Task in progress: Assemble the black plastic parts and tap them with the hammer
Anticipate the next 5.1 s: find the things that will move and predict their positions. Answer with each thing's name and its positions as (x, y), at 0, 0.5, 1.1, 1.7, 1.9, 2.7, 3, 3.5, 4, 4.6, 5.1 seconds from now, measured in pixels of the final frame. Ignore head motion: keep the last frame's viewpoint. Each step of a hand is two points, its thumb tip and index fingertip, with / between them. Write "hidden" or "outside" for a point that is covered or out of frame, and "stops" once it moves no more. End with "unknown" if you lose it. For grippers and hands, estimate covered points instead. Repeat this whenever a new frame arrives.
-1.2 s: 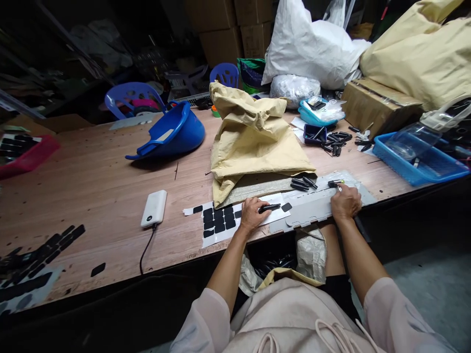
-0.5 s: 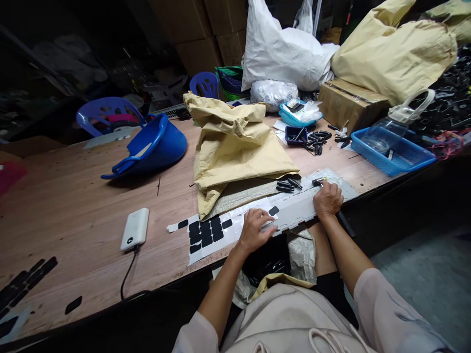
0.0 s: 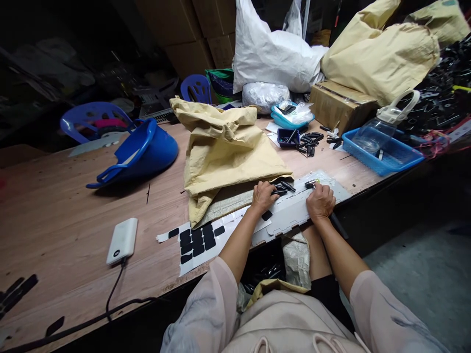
small hammer: (313, 185) (313, 185) (268, 205) (255, 210) (257, 212) (317, 183) (318, 182) (316, 182) (317, 182) (316, 182) (256, 208)
black plastic part: (277, 191) (251, 216) (253, 216) (251, 215) (252, 215) (254, 221) (267, 257) hidden hidden hidden hidden
black plastic part: hidden hidden hidden hidden hidden hidden hidden (279, 188) (267, 202) (252, 214) (253, 215)
left hand: (277, 196)/(277, 192) (251, 220)/(250, 216) (252, 219)/(252, 215) (252, 218)/(252, 214) (252, 219)/(252, 215) (255, 225)/(254, 220) (263, 259)/(263, 253) (275, 193)/(278, 186) (265, 206)/(266, 203) (253, 219)/(252, 215) (254, 218)/(253, 214)
right hand: (315, 189)/(314, 185) (314, 190)/(314, 184) (272, 208)/(268, 203) (260, 216)/(254, 212) (263, 216)/(257, 212) (319, 188)/(317, 183) (319, 188)/(318, 183) (319, 188)/(317, 184) (318, 189)/(317, 184) (320, 187)/(318, 183) (261, 214)/(254, 209)

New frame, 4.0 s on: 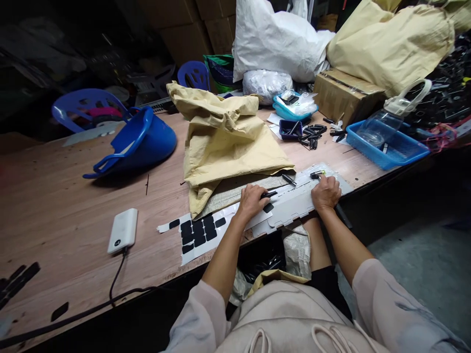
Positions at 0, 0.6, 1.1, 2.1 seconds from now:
small hammer: (319, 176) (319, 175) (258, 200) (304, 180)
black plastic part: (269, 194) (253, 207) stops
left hand: (267, 198)/(268, 196) (255, 211)/(253, 207) stops
right hand: (320, 182)/(319, 177) (322, 181)/(321, 176) (263, 206)/(256, 201) (306, 187)/(304, 180)

